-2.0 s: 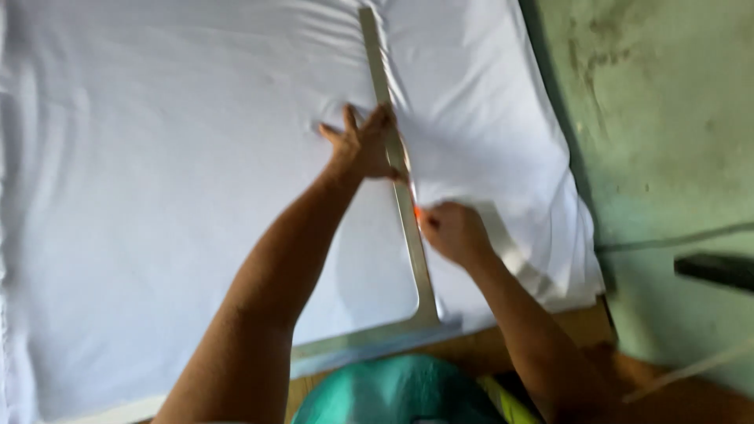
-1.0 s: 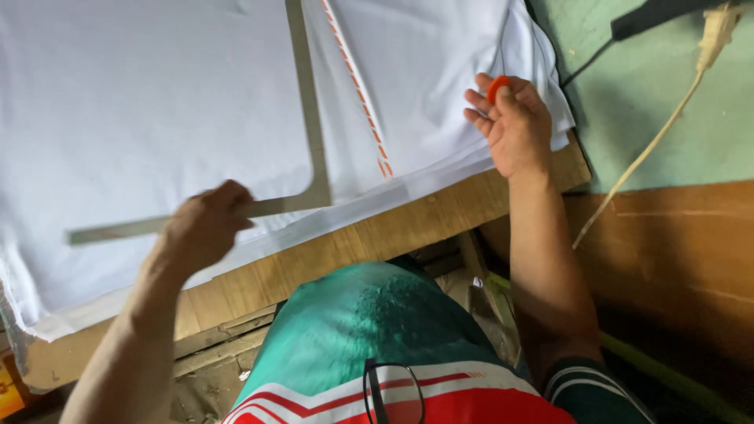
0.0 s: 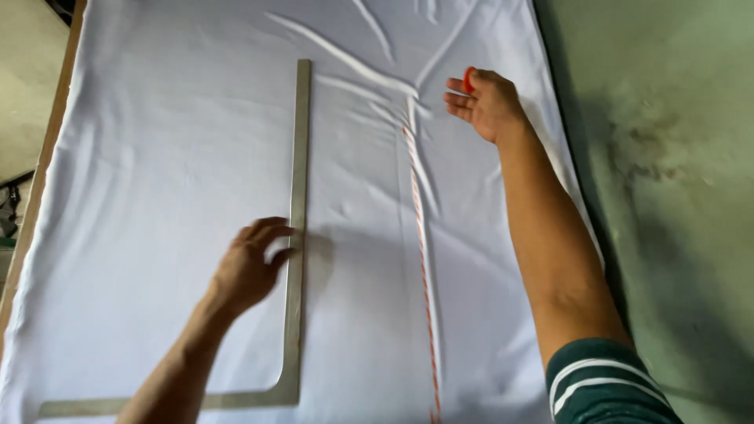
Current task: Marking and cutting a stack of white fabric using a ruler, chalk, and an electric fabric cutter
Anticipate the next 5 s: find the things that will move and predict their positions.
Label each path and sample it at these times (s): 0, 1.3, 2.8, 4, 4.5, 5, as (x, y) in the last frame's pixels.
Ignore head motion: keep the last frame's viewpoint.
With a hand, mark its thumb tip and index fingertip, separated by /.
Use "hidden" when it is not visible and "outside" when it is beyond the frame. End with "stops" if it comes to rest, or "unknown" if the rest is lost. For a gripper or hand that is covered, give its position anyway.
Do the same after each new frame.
metal L-square ruler: (295, 283) (429, 244) (620, 404) outside outside outside
orange tailor's chalk: (469, 80) (464, 284) outside hidden hidden hidden
left hand: (293, 249)/(294, 232) (397, 360)/(393, 343) outside/(413, 413) (242, 231)/(227, 218) outside (220, 414)/(231, 393)
right hand: (470, 68)/(466, 81) (468, 286)/(464, 279) outside outside outside outside

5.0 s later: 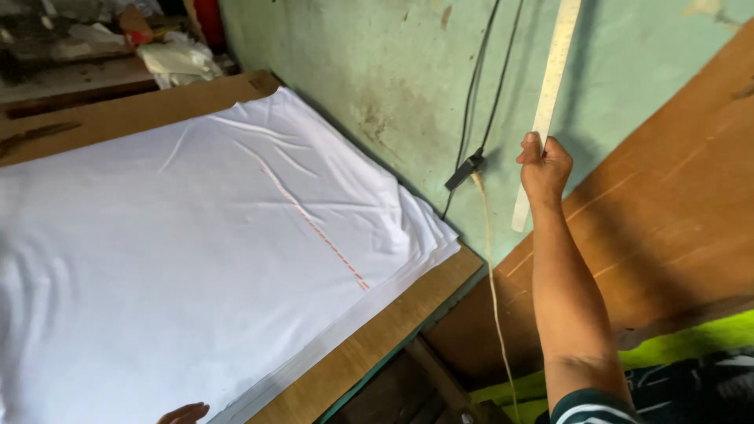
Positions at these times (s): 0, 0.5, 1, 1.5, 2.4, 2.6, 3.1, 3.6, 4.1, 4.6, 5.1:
orange tailor's chalk: hidden hidden (414, 397) (388, 377) outside outside outside hidden outside hidden hidden
left hand: outside/(212, 396) outside outside/(291, 422) outside outside outside outside outside outside outside outside
right hand: (533, 134)/(523, 149) (475, 312)/(468, 285) (421, 394)/(416, 382) (396, 377)/(396, 369) outside outside outside unknown

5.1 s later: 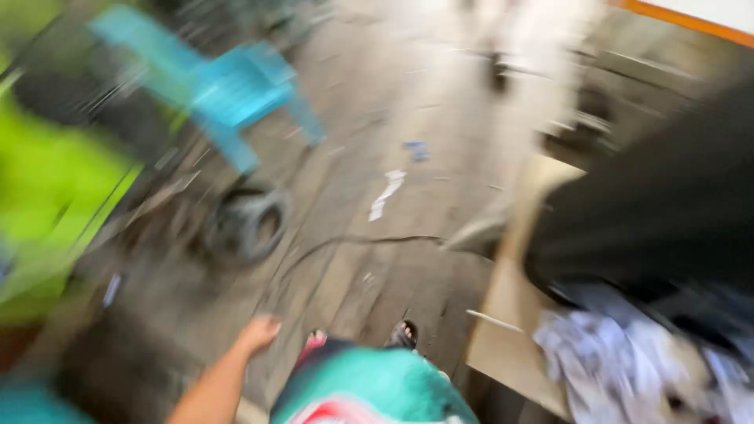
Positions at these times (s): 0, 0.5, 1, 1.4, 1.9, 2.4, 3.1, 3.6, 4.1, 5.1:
left hand: (286, 321)/(286, 317) (264, 365)/(265, 361) outside (232, 414)/(238, 413) (141, 312)/(148, 309) (7, 299)/(17, 289) outside outside outside unknown
right hand: (597, 264)/(600, 269) (412, 256)/(414, 254) (365, 260)/(359, 258) (258, 226)/(250, 228) (184, 194)/(186, 197) outside outside outside outside outside

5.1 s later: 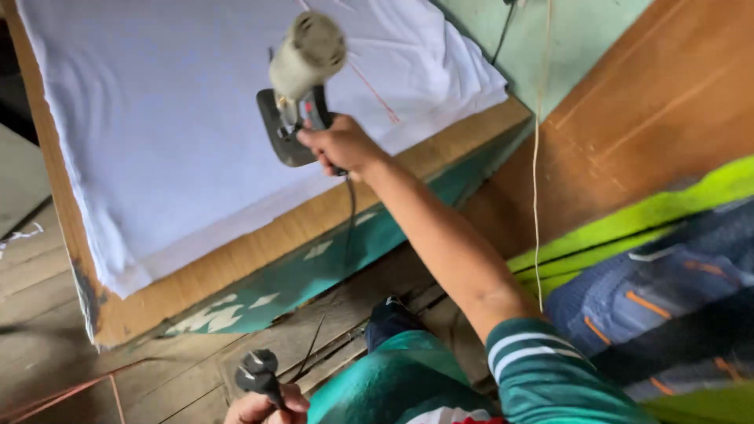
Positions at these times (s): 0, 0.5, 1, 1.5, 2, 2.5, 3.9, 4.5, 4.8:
electric fabric cutter: (302, 82) (267, 92) (262, 73) stops
black power plug with cord: (401, 266) (338, 246) (407, 94) (511, 56) (490, 39) hidden (508, 1) stops
right hand: (299, 131)/(311, 134) (268, 148)/(275, 152) (425, 76)/(406, 104) (507, 70)/(496, 74) (481, 52)/(490, 44) (469, 49)/(473, 36) (512, 11)/outside (539, 19)/(537, 12) (356, 105)/(348, 86)

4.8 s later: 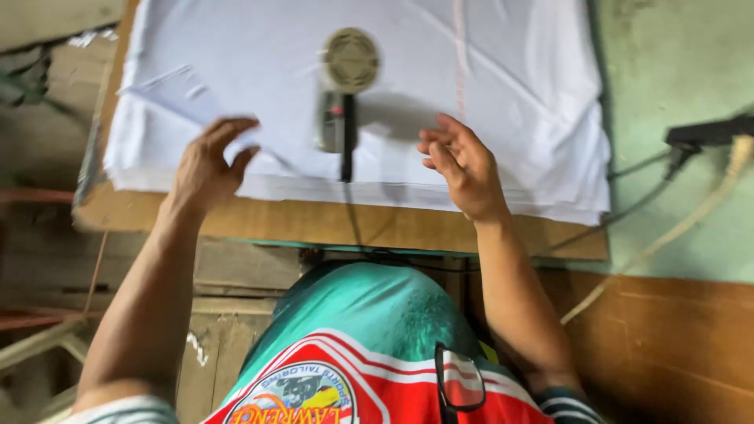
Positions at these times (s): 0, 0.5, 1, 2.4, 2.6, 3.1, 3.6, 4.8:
electric fabric cutter: (345, 80) (333, 73) (350, 75) (540, 287) (536, 280) (514, 279) (506, 279) (506, 275)
stack of white fabric: (377, 94) (377, 94) (377, 94) (367, 102) (367, 91) (358, 102) (363, 94) (369, 102)
left hand: (260, 151)/(261, 126) (257, 112)/(247, 79) (267, 126)/(266, 115) (444, 181)/(447, 176) (438, 180)/(448, 165) (418, 205)/(417, 198) (432, 178)/(434, 177) (434, 198)/(426, 193)
right hand: (437, 147)/(445, 118) (393, 112)/(391, 109) (372, 139)/(378, 131) (500, 320)/(499, 342) (495, 316)/(496, 328) (475, 322)/(483, 311) (468, 324)/(481, 303) (465, 316)/(480, 288)

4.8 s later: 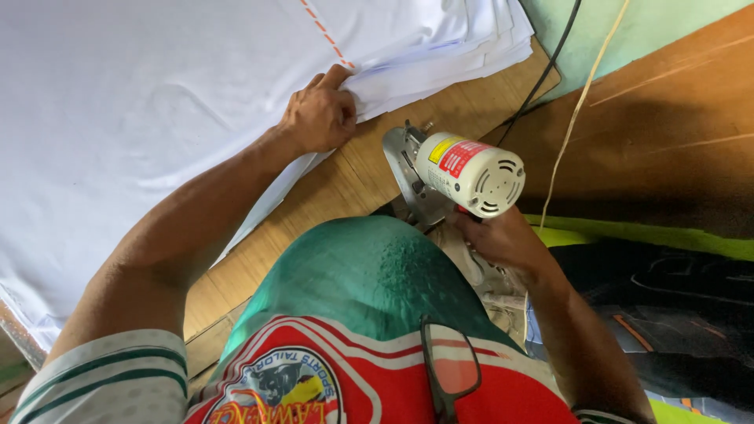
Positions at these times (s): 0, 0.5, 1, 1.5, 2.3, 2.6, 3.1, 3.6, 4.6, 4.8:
electric fabric cutter: (455, 172) (458, 165) (461, 166) (463, 165) (470, 164) stops
stack of white fabric: (212, 82) (207, 100) (207, 111) (198, 142) stops
left hand: (359, 122)/(350, 123) (366, 124)/(362, 127) (374, 132)/(368, 132) (372, 136)/(376, 114) (374, 164)/(371, 139) (377, 161)/(370, 144) (378, 163)/(372, 146) (375, 164)/(368, 150) (386, 180)/(380, 168) (387, 184)/(382, 171)
right hand: (451, 216)/(451, 181) (451, 211)/(457, 178) (450, 211)/(455, 168) (450, 211)/(459, 168) (451, 211)/(461, 183) (452, 205)/(463, 185) (450, 198)/(460, 189) (452, 200)/(462, 200) (450, 209)/(463, 207) (444, 212)/(458, 207)

